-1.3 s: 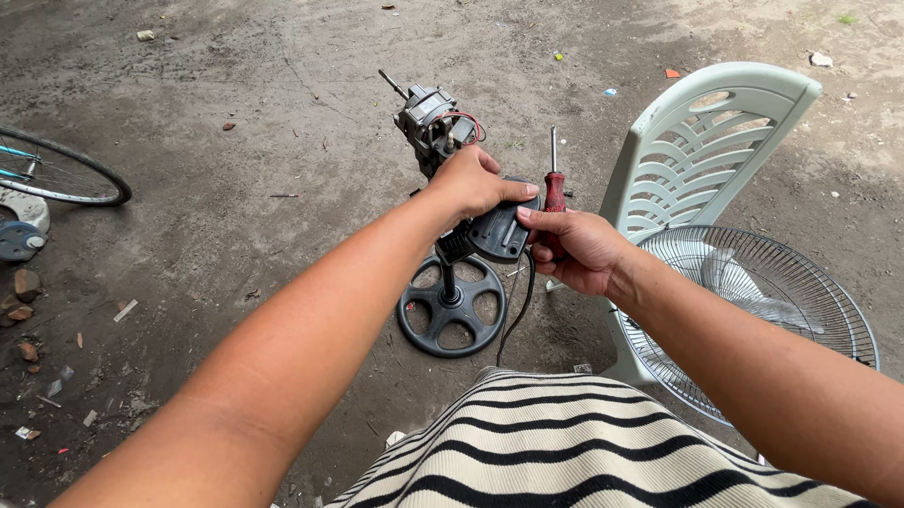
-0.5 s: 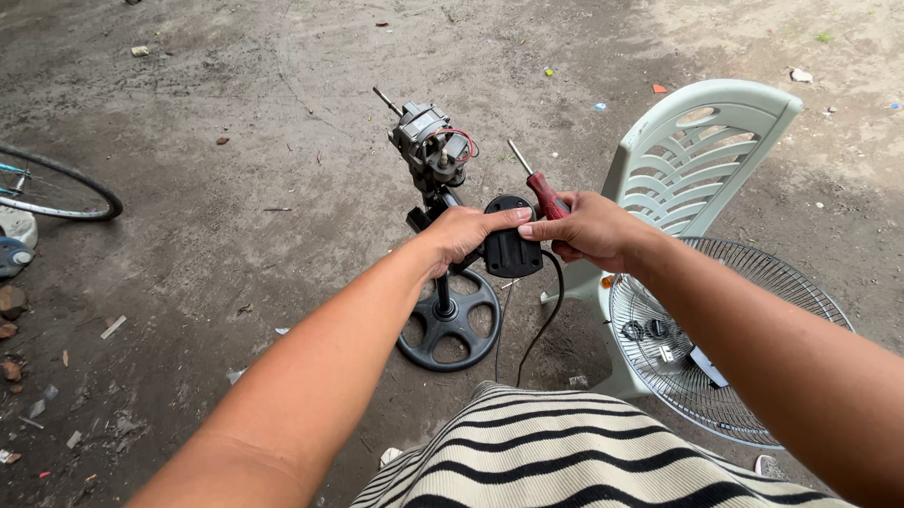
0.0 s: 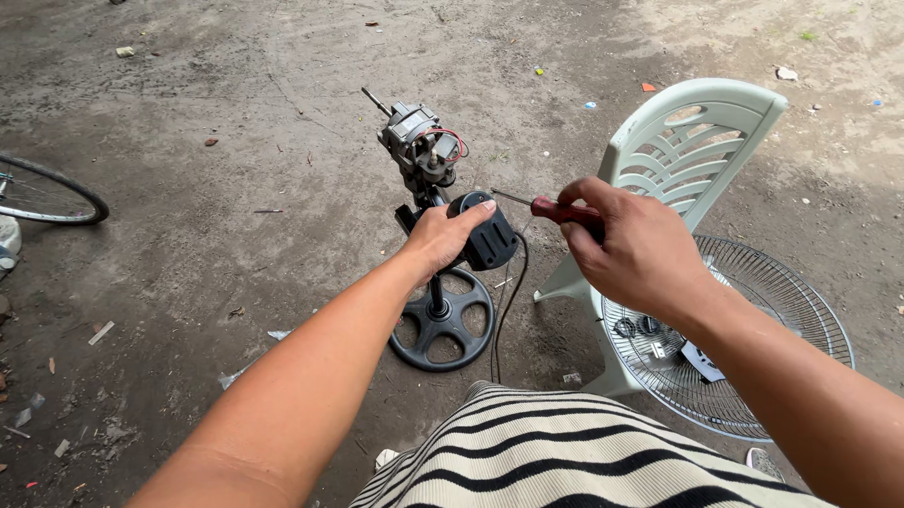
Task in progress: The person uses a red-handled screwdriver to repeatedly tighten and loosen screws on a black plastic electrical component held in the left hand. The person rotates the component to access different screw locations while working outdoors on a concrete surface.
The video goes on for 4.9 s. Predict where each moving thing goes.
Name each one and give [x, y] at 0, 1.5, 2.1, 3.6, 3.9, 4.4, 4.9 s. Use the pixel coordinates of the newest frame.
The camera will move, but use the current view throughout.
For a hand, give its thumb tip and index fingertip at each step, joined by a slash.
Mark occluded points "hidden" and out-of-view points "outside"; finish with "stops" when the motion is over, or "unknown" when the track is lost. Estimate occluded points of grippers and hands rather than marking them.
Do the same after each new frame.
red-handled screwdriver: [551, 210] [551, 232] [546, 243] [545, 246] [544, 246] [539, 253] [540, 253]
black plastic fan switch housing: [483, 230] [475, 243] [473, 248] [475, 244] [475, 240] [473, 245] [475, 249]
left hand: [491, 209]/[485, 227] [492, 225]/[473, 230] [494, 234]/[476, 236] [498, 236]/[481, 235] [497, 230]/[479, 228] [495, 236]/[480, 233] [497, 239]/[478, 239]
right hand: [572, 229]/[571, 209] [558, 249]/[584, 225] [570, 232]/[561, 260] [553, 264]/[566, 253] [557, 237]/[549, 254] [545, 275]/[558, 263] [543, 264]/[555, 250]

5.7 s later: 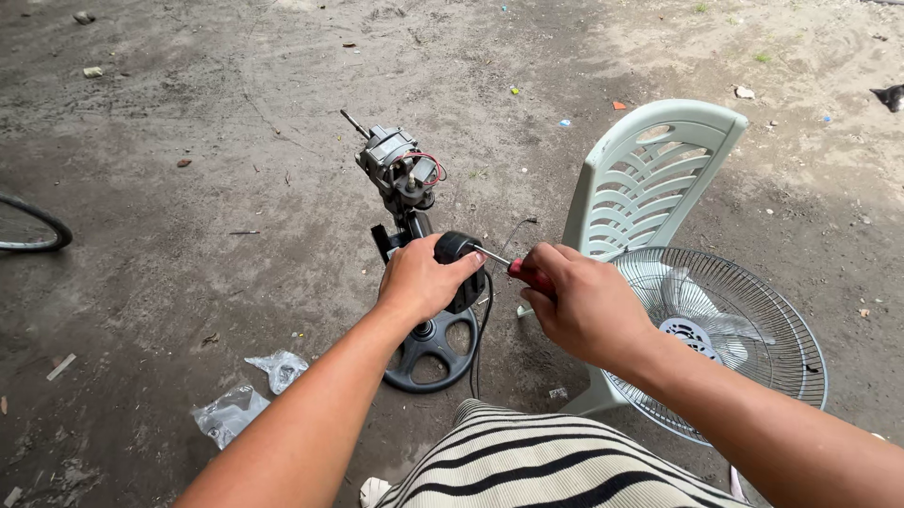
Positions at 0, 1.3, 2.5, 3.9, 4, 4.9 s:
right hand: [530, 299]/[544, 280] [516, 284]/[525, 270] [534, 281]/[550, 271] [533, 293]/[556, 276] [533, 276]/[530, 304] [526, 303]/[545, 274]

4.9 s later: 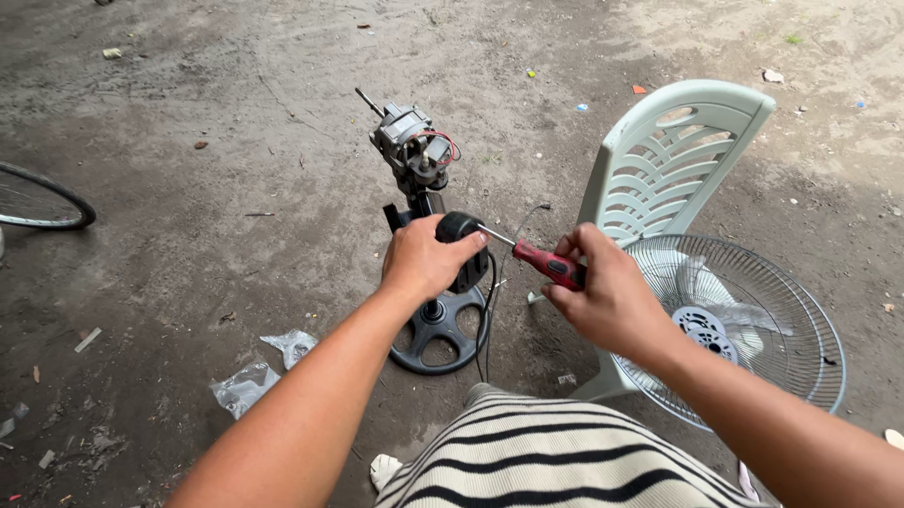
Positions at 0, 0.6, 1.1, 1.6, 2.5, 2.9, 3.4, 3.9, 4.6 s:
right hand: [541, 281]/[562, 252] [557, 261]/[551, 291] [558, 290]/[575, 276] [564, 255]/[554, 300] [574, 259]/[571, 289] [569, 261]/[557, 287] [568, 277]/[584, 265] [578, 253]/[571, 282] [555, 276]/[581, 254]

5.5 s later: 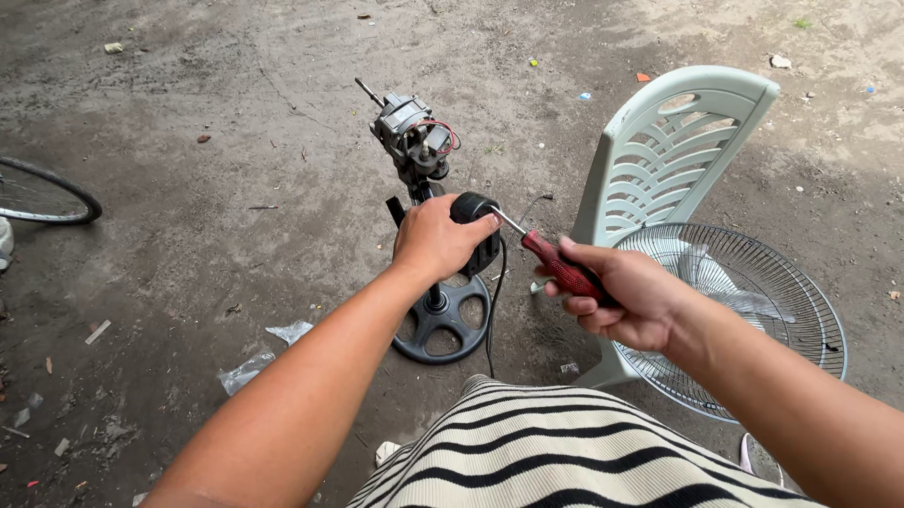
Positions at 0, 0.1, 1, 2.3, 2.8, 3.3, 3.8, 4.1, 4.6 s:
red-handled screwdriver: [542, 248] [543, 242] [543, 245] [541, 239] [555, 242] [524, 219] [540, 217] stops
black plastic fan switch housing: [476, 231] [474, 231] [473, 230] [472, 231] [465, 221] [477, 222] [491, 225] [498, 228] [501, 225]
left hand: [497, 219]/[481, 217] [496, 220]/[478, 218] [497, 219]/[478, 215] [496, 217]/[478, 213] [479, 197]/[470, 210] [444, 189]/[456, 214] [448, 203]/[457, 196] [498, 192]/[508, 201] [516, 205]/[514, 199]
right hand: [558, 240]/[536, 272] [557, 273]/[580, 253] [568, 240]/[555, 262] [576, 232]/[558, 258] [543, 254]/[548, 262] [502, 232]/[510, 231] [510, 235]/[526, 237] [513, 232]/[529, 236] [509, 229]/[523, 231]

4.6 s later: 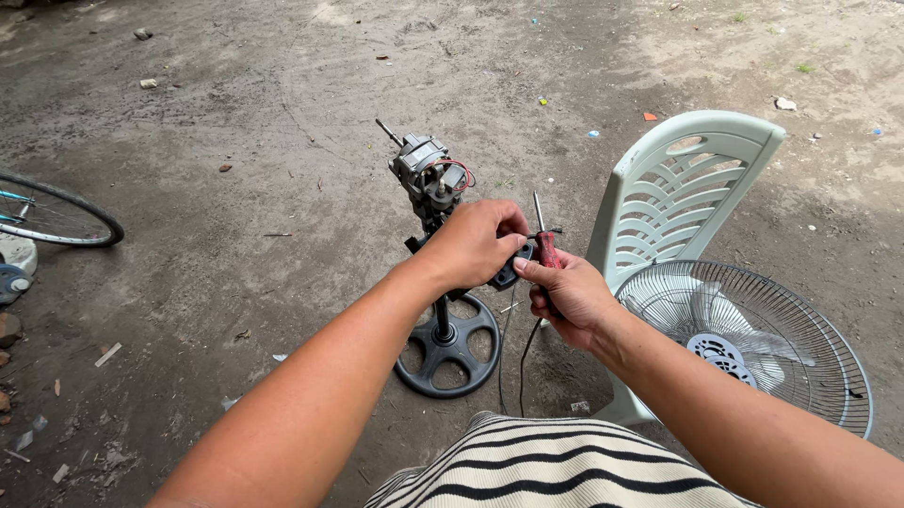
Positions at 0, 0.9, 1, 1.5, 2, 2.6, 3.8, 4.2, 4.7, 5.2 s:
red-handled screwdriver: [545, 247] [544, 248] [540, 249] [537, 253] [547, 255] [528, 272] [552, 299] [553, 304] stops
black plastic fan switch housing: [508, 260] [500, 263] [495, 265] [493, 266] [499, 239] [481, 243] [481, 260] stops
left hand: [523, 241]/[521, 235] [520, 256]/[517, 240] [519, 261]/[514, 244] [516, 258]/[513, 245] [474, 237]/[473, 283] [493, 246]/[491, 258] [499, 266]/[484, 295] [498, 266]/[474, 297] stops
right hand: [516, 263]/[530, 265] [511, 270]/[528, 270] [509, 273]/[523, 270] [507, 274]/[526, 276] [518, 252]/[528, 263] [518, 271]/[522, 282] [565, 301]/[573, 299] [568, 309]/[585, 309] [564, 300]/[575, 309] [562, 318]/[576, 308]

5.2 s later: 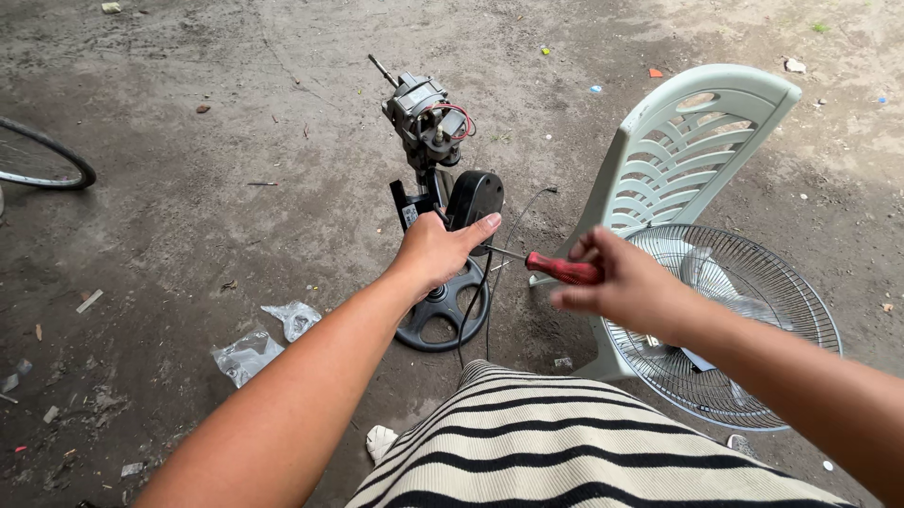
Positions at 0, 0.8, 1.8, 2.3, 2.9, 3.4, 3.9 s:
left hand: [497, 224]/[465, 256] [498, 217]/[465, 252] [504, 214]/[478, 236] [495, 203]/[468, 244] [493, 213]/[460, 255] [493, 206]/[468, 243] [491, 201]/[463, 247]
right hand: [559, 277]/[574, 267] [562, 280]/[572, 257] [559, 279]/[566, 270] [556, 287]/[556, 260] [544, 260]/[546, 263] [538, 276]/[549, 261] [549, 277]/[561, 259]

